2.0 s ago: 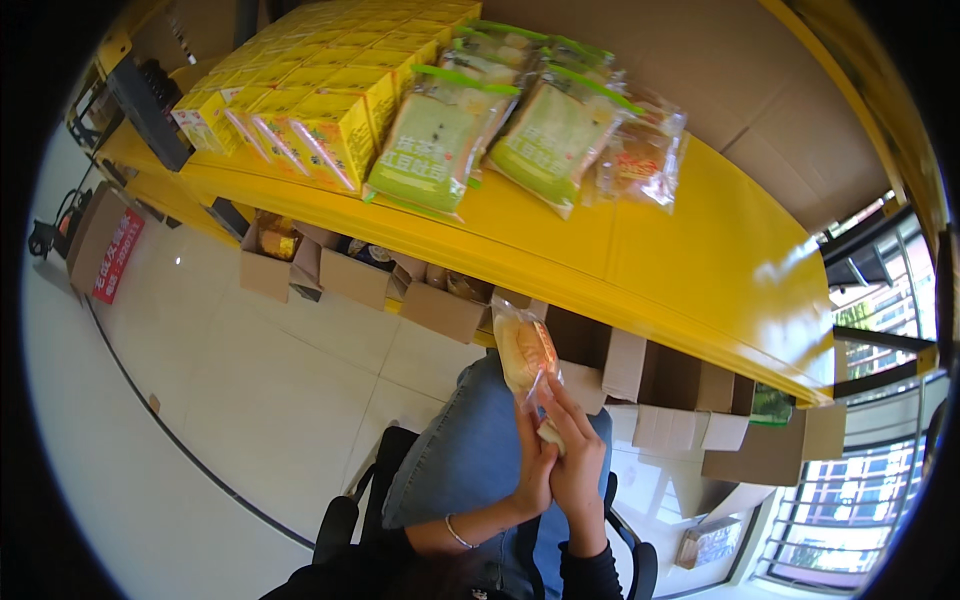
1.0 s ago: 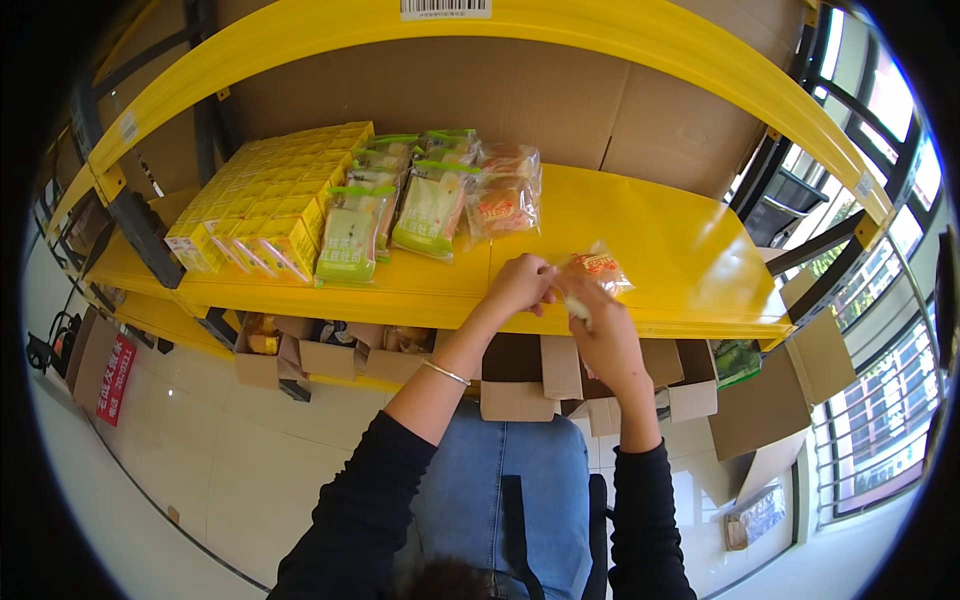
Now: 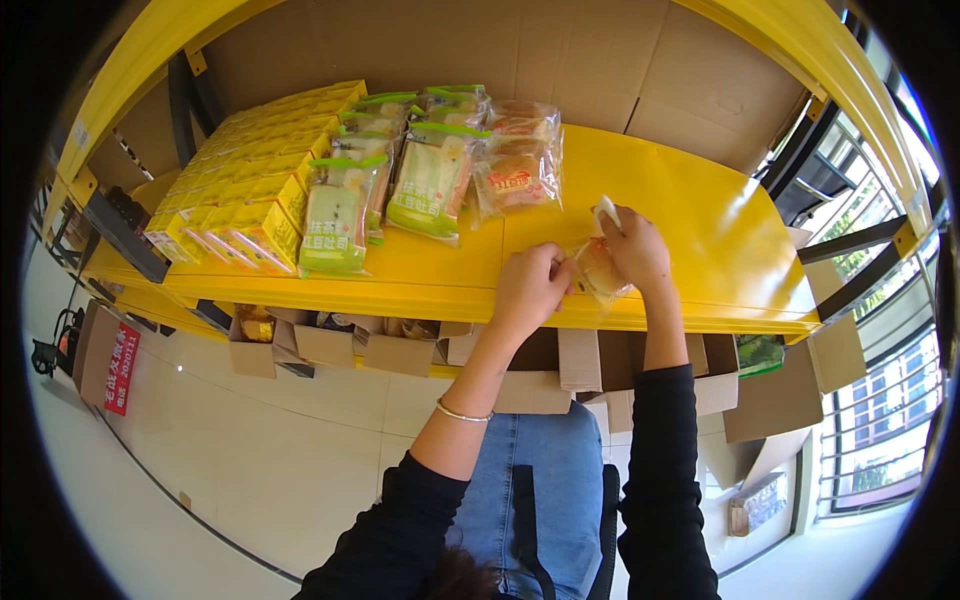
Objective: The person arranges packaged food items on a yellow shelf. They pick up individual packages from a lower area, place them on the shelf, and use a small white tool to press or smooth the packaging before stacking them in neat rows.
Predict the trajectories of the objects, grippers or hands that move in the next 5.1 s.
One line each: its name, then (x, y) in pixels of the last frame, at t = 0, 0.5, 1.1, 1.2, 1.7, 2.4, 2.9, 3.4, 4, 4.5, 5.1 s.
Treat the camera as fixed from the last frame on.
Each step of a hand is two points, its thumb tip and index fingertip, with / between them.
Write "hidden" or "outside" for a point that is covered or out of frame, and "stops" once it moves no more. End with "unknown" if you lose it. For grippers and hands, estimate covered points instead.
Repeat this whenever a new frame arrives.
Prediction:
clear-wrapped bun with red label: (600, 267) (613, 263) (626, 261) (603, 269) (609, 258) (593, 265) (604, 246) (579, 250) (583, 255) stops
small white wiping tool: (606, 213) (632, 216) (591, 288) (615, 271) (673, 251) (616, 277) (555, 245) (618, 225) (621, 256) (640, 273) (614, 290)
left hand: (575, 263)/(566, 277) (577, 261)/(568, 274) (573, 264)/(561, 274) (573, 264)/(562, 275) (573, 283)/(569, 248) (589, 282)/(574, 237) (565, 250)/(556, 252) (561, 231)/(553, 263) (564, 235)/(554, 264) (566, 235)/(562, 260) (567, 238)/(562, 254)
right hand: (601, 217)/(605, 217) (629, 217)/(622, 212) (605, 287)/(592, 251) (614, 275)/(607, 238) (674, 261)/(677, 237) (619, 278)/(625, 237) (566, 251)/(561, 208) (616, 231)/(614, 223) (621, 278)/(623, 238) (634, 279)/(641, 243) (620, 310)/(636, 263)

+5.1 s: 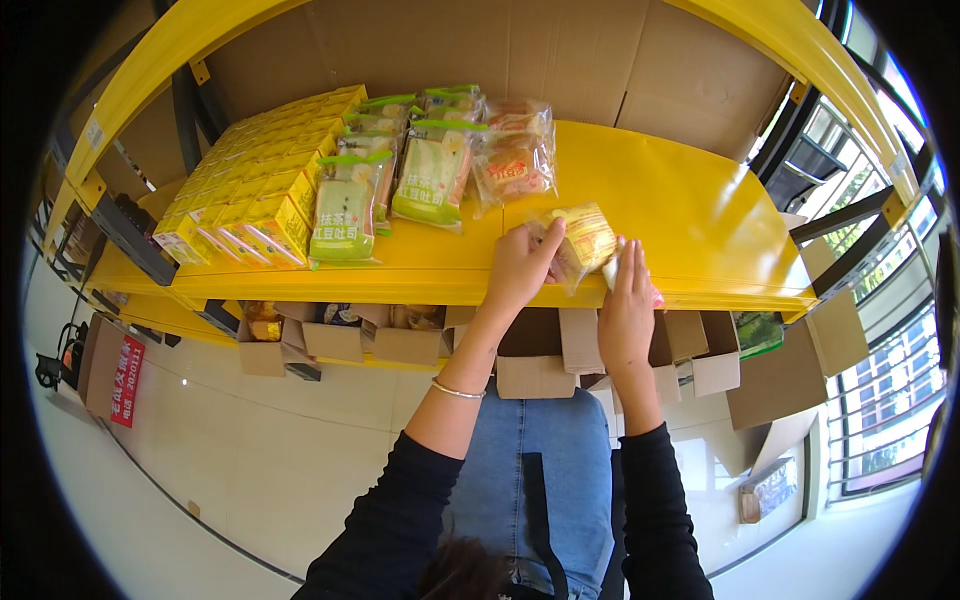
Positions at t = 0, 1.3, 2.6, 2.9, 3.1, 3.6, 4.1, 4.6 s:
clear-wrapped bun with red label: (582, 242) (591, 220) (546, 210) (515, 187) (509, 189) (512, 178) (513, 174) (516, 171)
small white wiping tool: (610, 270) (615, 262) (610, 215) (579, 195) (570, 196) (571, 186) stops
left hand: (562, 221)/(559, 239) (570, 246)/(576, 226) (517, 218)/(509, 203) (500, 221)/(477, 192) (501, 225)/(479, 197) (509, 221)/(490, 190) (523, 215)/(502, 179) (531, 212)/(502, 171)
right hand: (617, 290)/(630, 243) (586, 253)/(614, 245) (589, 207)/(592, 203) (558, 187)/(562, 186) (551, 190)/(554, 187) (552, 182)/(558, 179) (553, 179)/(560, 175) (554, 174)/(561, 174)

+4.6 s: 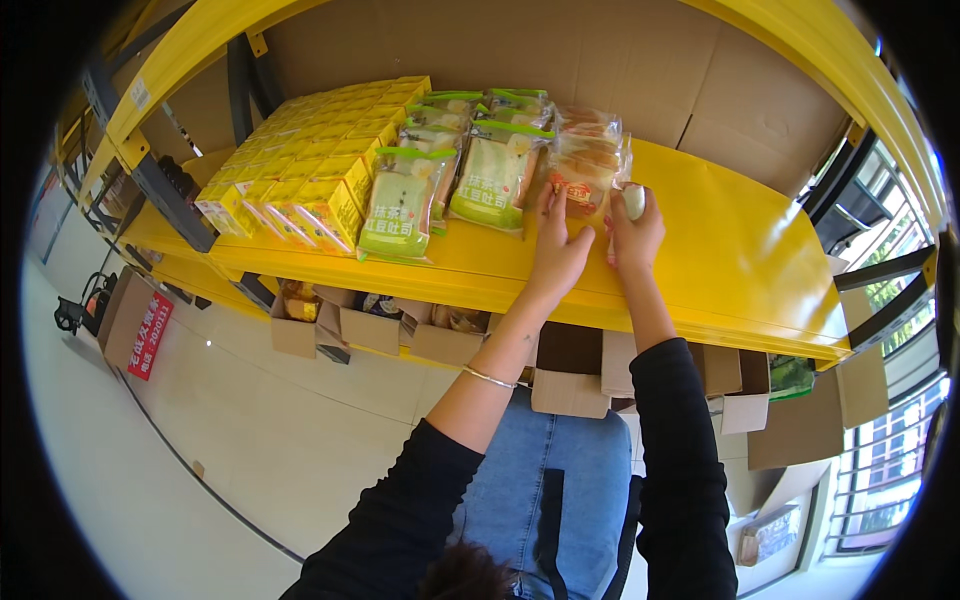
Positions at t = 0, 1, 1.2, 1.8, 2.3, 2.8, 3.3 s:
small white wiping tool: (633, 199) (612, 360) (511, 377) hidden hidden (574, 436) (701, 355)
clear-wrapped bun with red label: hidden hidden hidden hidden (485, 348) (546, 391) (697, 311)
left hand: (589, 228)/(564, 182) (521, 367)/(525, 351) (479, 341)/(472, 324) (480, 323)/(473, 312) (465, 333)/(451, 309) (538, 459)/(538, 425) (663, 335)/(673, 300)
right hand: (615, 192)/(621, 192) (600, 344)/(595, 316) (521, 373)/(499, 346) (495, 314)/(503, 298) (482, 322)/(493, 306) (568, 444)/(577, 395) (700, 374)/(723, 317)

